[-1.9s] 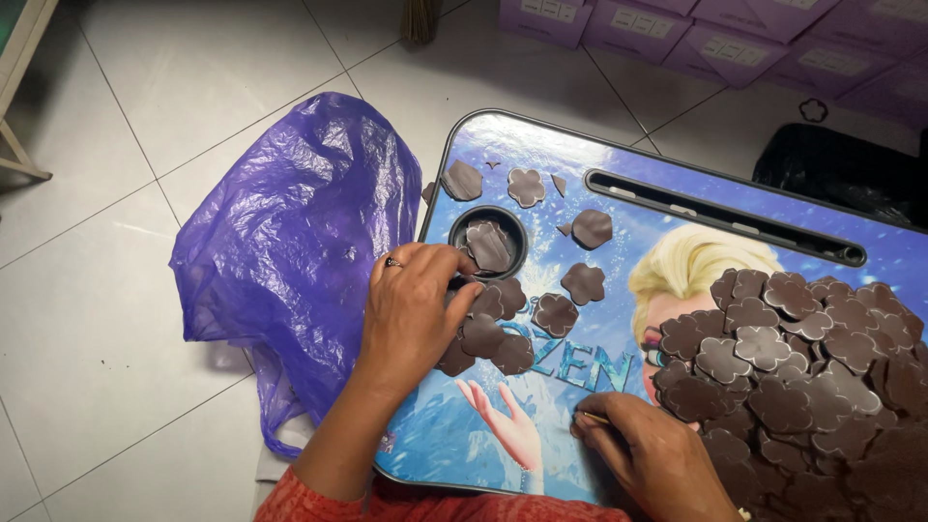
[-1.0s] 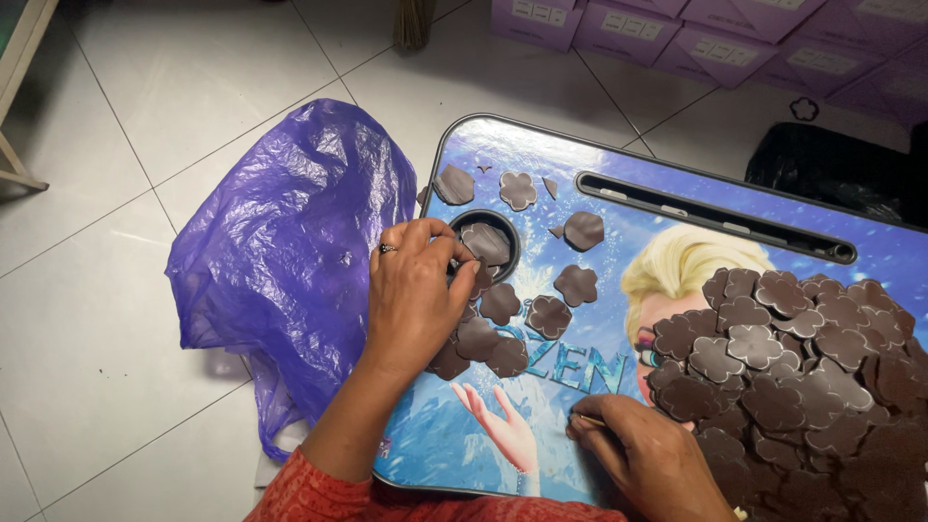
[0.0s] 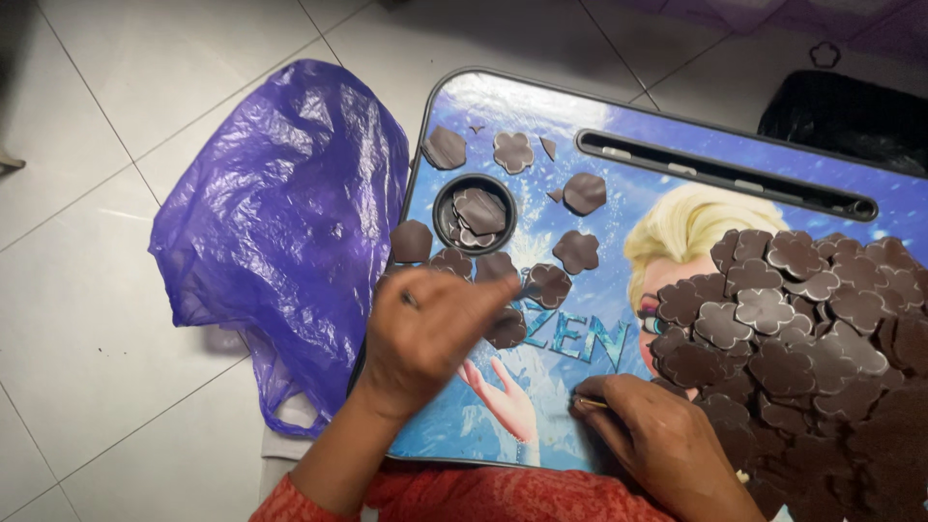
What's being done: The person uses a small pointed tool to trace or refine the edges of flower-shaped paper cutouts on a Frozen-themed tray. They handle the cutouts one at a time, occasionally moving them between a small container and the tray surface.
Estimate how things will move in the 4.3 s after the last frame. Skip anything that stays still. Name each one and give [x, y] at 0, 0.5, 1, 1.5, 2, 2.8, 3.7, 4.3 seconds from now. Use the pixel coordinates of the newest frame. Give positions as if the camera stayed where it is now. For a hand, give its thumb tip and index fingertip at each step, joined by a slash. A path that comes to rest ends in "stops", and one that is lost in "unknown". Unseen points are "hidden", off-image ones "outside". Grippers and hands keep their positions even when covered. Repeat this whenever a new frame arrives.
thin pointed tool: [590, 403] [585, 390] [592, 361] [602, 354] [617, 343] [679, 332] [642, 364] [646, 366]
pinkish-tan flower template: hidden hidden [559, 363] [575, 361] [598, 348] [593, 330] stops
brown flower cutout: [490, 294] [511, 363] [533, 351] [574, 352] [597, 340] [595, 322] [600, 324] [600, 328]
left hand: [499, 304]/[515, 279] [492, 385]/[484, 348] [527, 375]/[508, 350] [569, 382]/[552, 359] [576, 359]/[573, 340] [569, 343]/[567, 326] [574, 346]/[570, 328] [575, 351]/[569, 331]
right hand: [583, 418]/[588, 397] [575, 398]/[569, 378] [580, 365]/[579, 335] [592, 362]/[588, 339] [609, 352]/[606, 326] [657, 331]/[663, 299] [624, 355]/[631, 329] [628, 357]/[632, 329]

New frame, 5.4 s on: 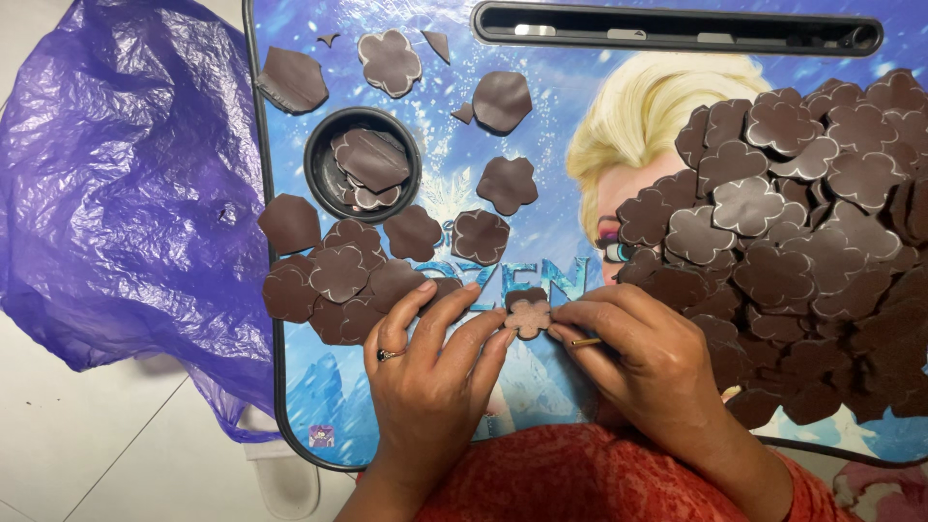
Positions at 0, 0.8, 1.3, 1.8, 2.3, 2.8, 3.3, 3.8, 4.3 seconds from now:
thin pointed tool: [586, 342] [583, 333] [568, 341] [551, 343] [543, 340] [571, 343] [570, 347] [572, 345] [584, 334]
pinkish-tan flower template: [528, 318] [534, 298] [523, 304] [510, 305] [502, 306] [518, 309] [520, 312] [523, 310] [527, 309]
brown flower cutout: [526, 310] [529, 307] [521, 303] [510, 300] [502, 303] [516, 305] [520, 309] [523, 309] [527, 306]
left hand: [505, 339]/[495, 320] [510, 335]/[494, 315] [505, 335]/[489, 316] [491, 332]/[477, 316] [486, 328]/[473, 317] [498, 332]/[485, 322] [503, 336]/[489, 322] [506, 336]/[493, 315] [512, 333]/[502, 304]
right hand: [560, 335]/[564, 313] [561, 319]/[567, 283] [550, 320]/[555, 292] [533, 322]/[540, 294] [527, 319]/[530, 292] [545, 327]/[557, 297] [548, 326]/[556, 299] [549, 324]/[556, 298] [577, 325]/[566, 289]

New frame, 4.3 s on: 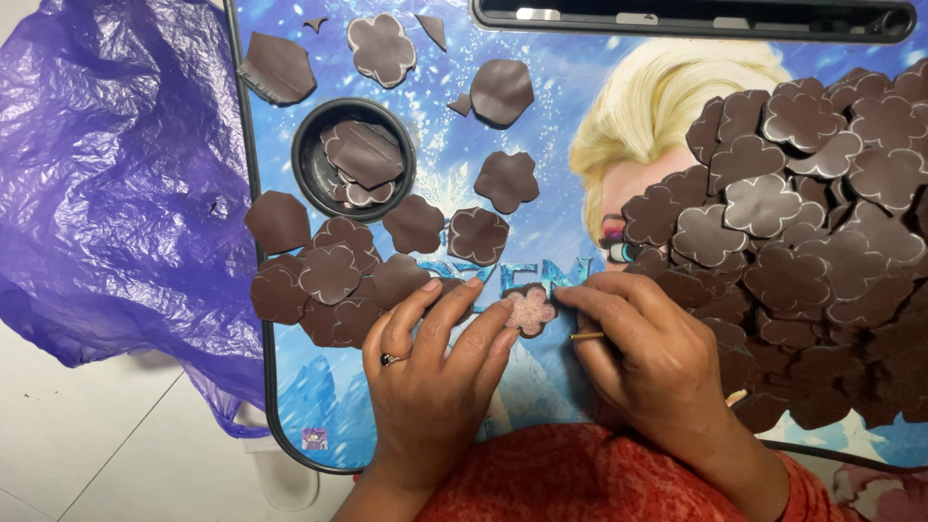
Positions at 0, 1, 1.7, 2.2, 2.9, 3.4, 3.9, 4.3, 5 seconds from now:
thin pointed tool: [587, 336] [584, 353] [585, 351] [586, 351] [579, 347] [577, 344] [579, 340] [574, 342] [652, 408]
left hand: [513, 334]/[504, 306] [508, 339]/[525, 315] [516, 346]/[502, 323] [514, 344]/[495, 325] [506, 341]/[489, 320] [502, 339]/[488, 326] [501, 336]/[489, 318] [502, 336]/[484, 317] [496, 348]/[496, 329]
right hand: [580, 327]/[570, 291] [569, 333]/[567, 300] [571, 333]/[562, 297] [573, 333]/[560, 297] [563, 327]/[556, 292] [559, 322]/[555, 291] [554, 324]/[557, 290] [550, 328]/[555, 291] [602, 334]/[610, 319]

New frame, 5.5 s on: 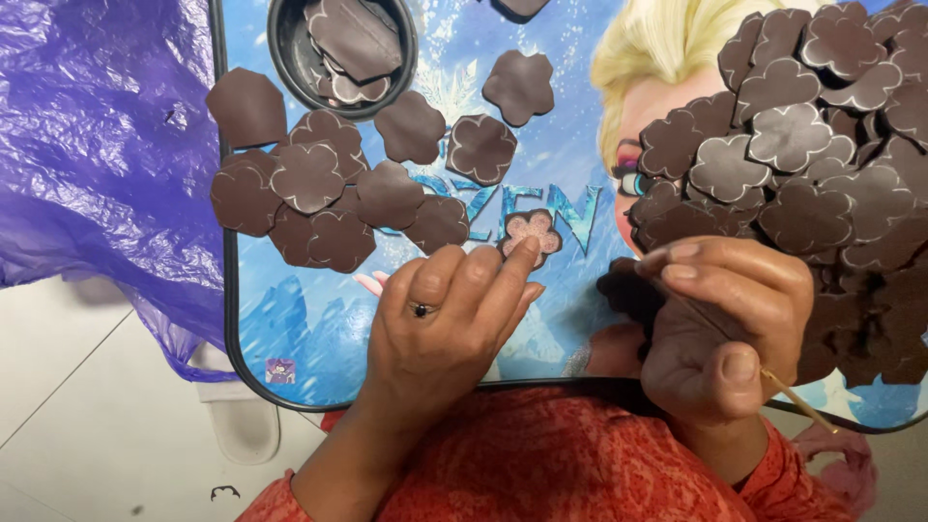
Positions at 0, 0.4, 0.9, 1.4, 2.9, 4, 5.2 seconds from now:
thin pointed tool: [768, 377] [658, 290] [579, 277] [562, 270] [589, 250] [611, 242] [624, 264]
left hand: [531, 289]/[528, 238] [501, 305]/[531, 239] [508, 298]/[506, 259] [508, 299]/[502, 270] [503, 310]/[507, 243] [500, 316]/[512, 245] [509, 303]/[526, 248]
right hand: [751, 352]/[692, 275] [633, 278]/[632, 263] [542, 257]/[538, 254] [526, 251]/[528, 249] [542, 213]/[545, 210] [573, 209]/[574, 213] [582, 235]/[589, 241]

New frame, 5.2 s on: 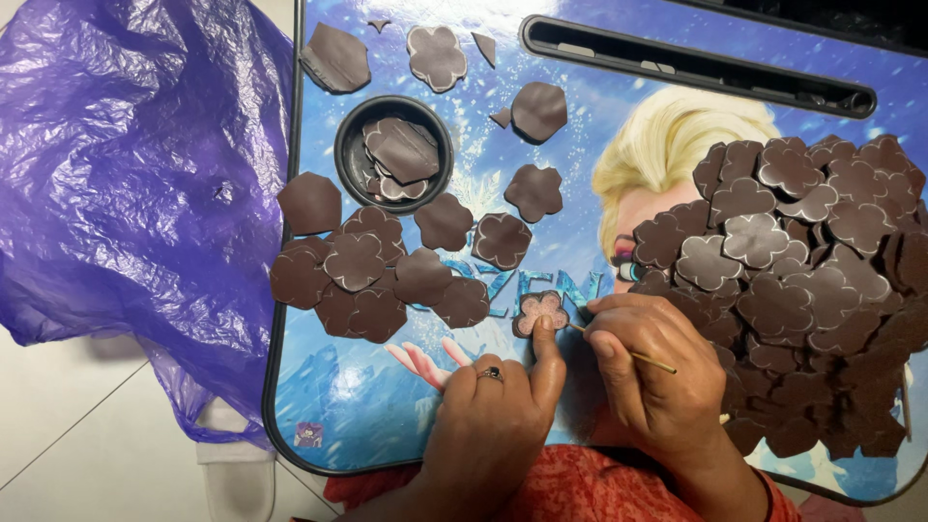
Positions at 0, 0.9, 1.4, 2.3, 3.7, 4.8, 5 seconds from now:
thin pointed tool: [628, 351] [630, 351] [617, 359] [597, 372] [639, 360] [894, 352] [792, 349]
pinkish-tan flower template: [542, 313] [543, 313] [545, 311] [541, 310] [538, 317] [843, 327] [915, 361]
brown flower cutout: [541, 315] [540, 315] [544, 310] [544, 309] [539, 315] [789, 294] [789, 294]
left hand: [524, 377]/[540, 327] [515, 371]/[538, 322] [537, 339]/[532, 329] [520, 337]/[533, 311] [512, 343]/[522, 325] [496, 312]/[493, 299] [491, 318]/[482, 308]
right hand: [592, 324]/[597, 329] [597, 323]/[599, 328] [583, 336]/[588, 343] [556, 351]/[559, 340] [610, 326]/[605, 333] [883, 333]/[914, 315] [912, 377]/outside

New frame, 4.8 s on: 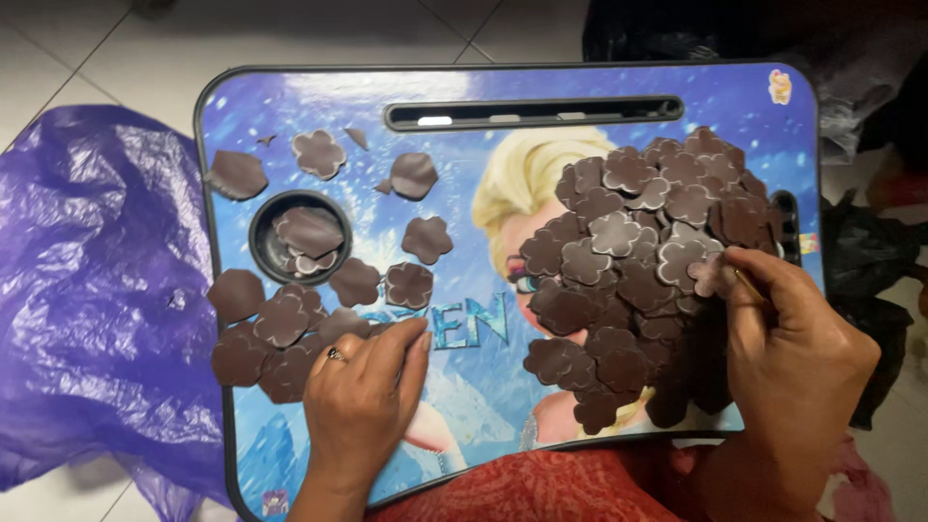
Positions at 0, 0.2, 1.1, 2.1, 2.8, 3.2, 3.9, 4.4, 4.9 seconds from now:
thin pointed tool: [748, 286] [674, 305] [456, 360] [469, 344] [464, 361] [459, 364] [464, 366] [468, 354] [407, 259]
pinkish-tan flower template: [708, 276] [753, 289] hidden hidden hidden hidden hidden hidden [475, 357]
stack of brown cutouts: hidden hidden hidden hidden hidden hidden [166, 282] [83, 510] hidden
purple plastic bag: [109, 297] [109, 297] [109, 297] [132, 279] [124, 249] [130, 250] [120, 278] [113, 291] [113, 291]
left hand: [425, 335]/[417, 324] [422, 341]/[411, 334] [218, 339]/[199, 337] [93, 282]/[118, 283] [137, 183]/[148, 193] [152, 185]/[159, 193] [168, 249]/[169, 249] [116, 443]/[120, 434] outside
right hand: [736, 272]/[751, 252] [757, 302]/[770, 284] [463, 371]/[461, 335] [475, 345]/[473, 320] [470, 360]/[471, 337] [463, 365]/[464, 342] [469, 374]/[469, 344] [474, 366]/[474, 337] [424, 286]/[426, 255]

